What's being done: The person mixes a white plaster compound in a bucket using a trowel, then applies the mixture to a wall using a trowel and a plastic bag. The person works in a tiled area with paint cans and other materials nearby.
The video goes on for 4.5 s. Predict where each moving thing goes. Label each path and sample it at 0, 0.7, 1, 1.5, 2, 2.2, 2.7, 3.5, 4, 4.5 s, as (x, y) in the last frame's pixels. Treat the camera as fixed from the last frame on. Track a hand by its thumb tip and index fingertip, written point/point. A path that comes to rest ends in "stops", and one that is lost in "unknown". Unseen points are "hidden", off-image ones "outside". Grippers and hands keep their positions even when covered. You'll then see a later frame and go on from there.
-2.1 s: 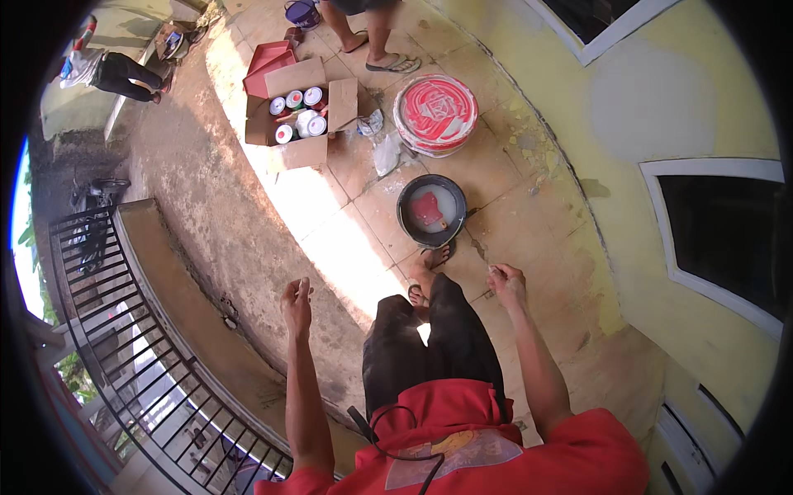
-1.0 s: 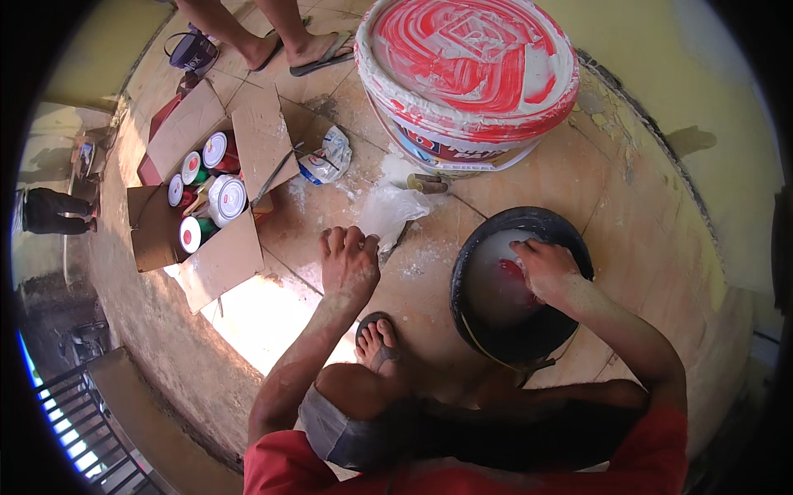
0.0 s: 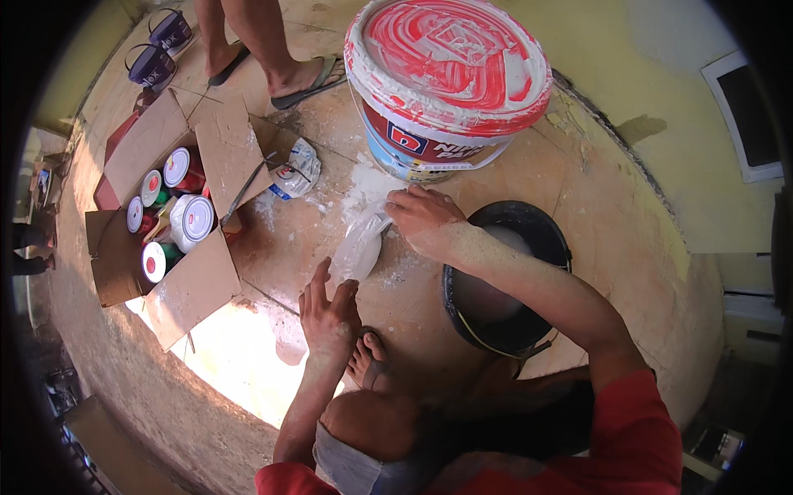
clear plastic bag of white powder: (362, 245) (362, 259) (372, 260) (358, 254) (431, 166) (511, 121) (551, 80) (560, 55) (562, 44) (567, 50)
left hand: (349, 296)/(352, 286) (346, 293)/(333, 282) (354, 293)/(312, 255) (390, 272)/(369, 234) (474, 242)/(449, 183) (560, 195)/(554, 165) (557, 61)/(591, 81) (549, 35)/(596, 55) (540, 22)/(596, 42) (544, 30)/(598, 52)
right hand: (408, 227)/(392, 209) (410, 253)/(394, 236) (412, 253)/(393, 213) (383, 249)/(377, 244) (496, 51)/(465, 54) outside outside outside outside outside

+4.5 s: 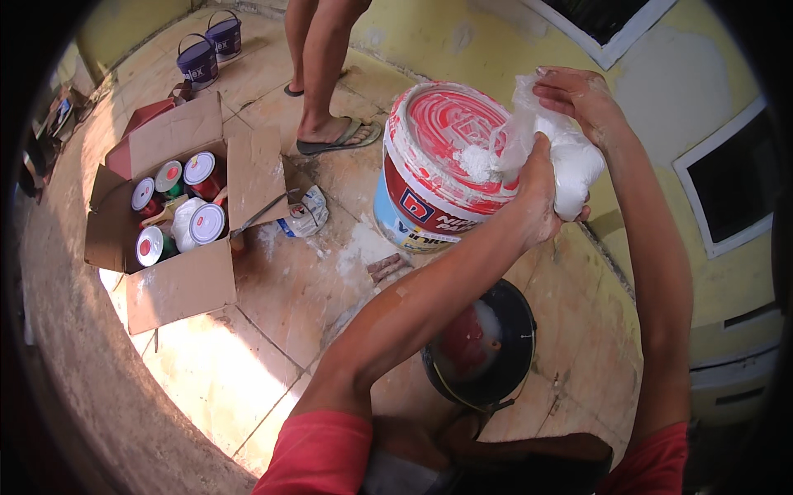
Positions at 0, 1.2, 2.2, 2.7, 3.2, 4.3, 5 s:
clear plastic bag of white powder: (555, 148) (556, 173) (508, 220) (413, 245) (322, 273) (342, 279) (342, 279)
left hand: (541, 132)/(578, 151) (567, 154)/(587, 170) (513, 248)/(500, 235) (409, 269)/(408, 255) (324, 288)/(314, 269) (455, 275)/(459, 287) (448, 289)/(452, 301)
right hand: (546, 74)/(539, 73) (538, 151)/(538, 124) (511, 215)/(517, 184) (493, 261)/(494, 221) (456, 311)/(442, 317) (519, 148)/(505, 154) (493, 282)/(483, 291)

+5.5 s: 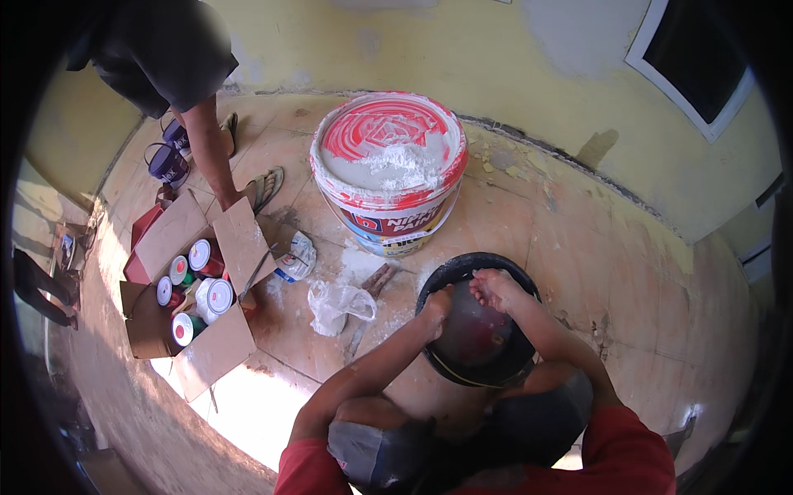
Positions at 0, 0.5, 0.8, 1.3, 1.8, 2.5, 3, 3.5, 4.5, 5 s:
red plastic scraper: (488, 328) (488, 328) (488, 328) (480, 327) (489, 291) (396, 117) (378, 126) (425, 165) (368, 149) (340, 107)
left hand: (452, 282)/(455, 292) (454, 288)/(460, 293) (406, 308)/(414, 317) (424, 310)/(428, 310) (416, 313)/(415, 311) (457, 321)/(457, 309) stops
right hand: (475, 272)/(470, 283) (426, 139)/(423, 137) (476, 265)/(482, 263) (477, 321)/(485, 305) (506, 285)/(508, 282) (431, 119)/(414, 107) (419, 125)/(394, 129) (473, 165)/(434, 172) (413, 148)/(390, 146) (367, 107)/(370, 101)

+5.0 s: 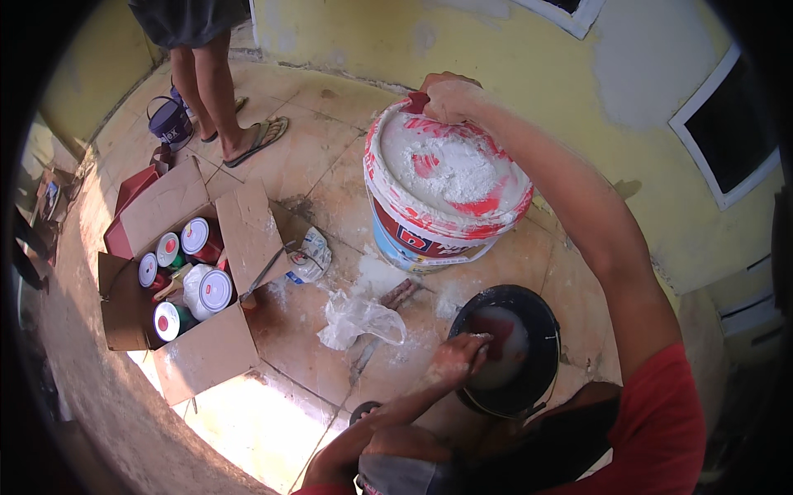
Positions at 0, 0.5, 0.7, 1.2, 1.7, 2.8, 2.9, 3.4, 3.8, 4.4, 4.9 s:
red plastic scraper: (419, 104) (437, 168) (483, 132) (483, 135) (470, 146) (475, 161) (469, 156) (514, 171) (494, 202) (478, 174) (464, 145)
right hand: (433, 110)/(434, 102) (471, 159)/(429, 173) (506, 137)/(475, 128) (493, 142)/(493, 129) (471, 139)/(475, 137) (498, 164)/(464, 158) (494, 162)/(461, 155) (543, 165)/(513, 165) (522, 199)/(491, 192) (502, 172)/(472, 163) (487, 147)/(461, 139)

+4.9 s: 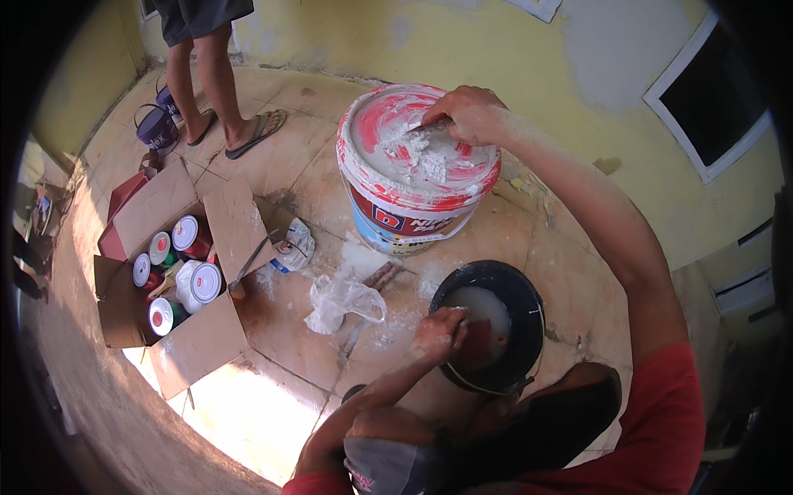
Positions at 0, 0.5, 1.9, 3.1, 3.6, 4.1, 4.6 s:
red plastic scraper: (429, 127) (419, 161) (439, 110) (458, 137) (453, 140) (450, 145) (438, 135)
blue and white powder packet: (292, 247) (292, 247) (292, 247) (292, 247) (300, 232) (321, 233) (376, 182)
left hand: (464, 324)/(466, 311) (462, 325)/(465, 314) (462, 325)/(464, 311) (346, 257)/(342, 250) (321, 245)/(286, 225) (300, 222)/(306, 208) (404, 139)/(388, 156)
right hand: (450, 128)/(426, 123) (452, 153)/(415, 156) (439, 108)/(444, 100) (474, 138)/(460, 124) (472, 147)/(459, 133) (467, 153)/(453, 139) (458, 144)/(447, 131)

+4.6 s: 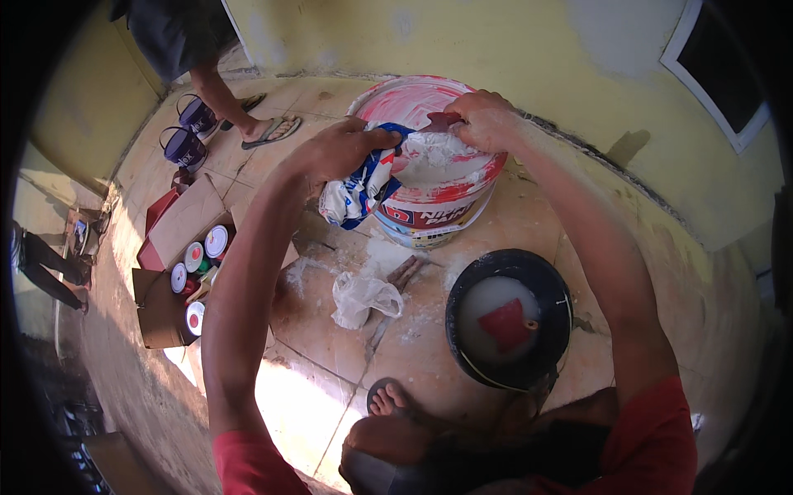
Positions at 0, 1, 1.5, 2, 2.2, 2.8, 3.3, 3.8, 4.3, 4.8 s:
red plastic scraper: (439, 125) (433, 114) (435, 114) (439, 123) (430, 141) (451, 129) (431, 152) (438, 113) (387, 127) (437, 123)
blue and white powder packet: (359, 183) (367, 175) (376, 179) (370, 179) (366, 189) (328, 241) (308, 294) (305, 293) (297, 298) (297, 298)
left hand: (391, 136)/(383, 154) (396, 129)/(390, 146) (414, 137)/(395, 139) (398, 129)/(392, 154) (397, 135)/(393, 160) (323, 225)/(321, 228) (307, 288)/(304, 280) (299, 301)/(286, 289) (306, 319)/(292, 305) (343, 380)/(336, 371)
right hand: (459, 132)/(449, 120) (443, 124)/(446, 106) (445, 125)/(447, 108) (460, 127)/(442, 119) (465, 140)/(436, 132) (470, 131)/(451, 123) (457, 144)/(433, 138) (455, 116)/(432, 111) (420, 124)/(395, 121) (450, 130)/(454, 120)

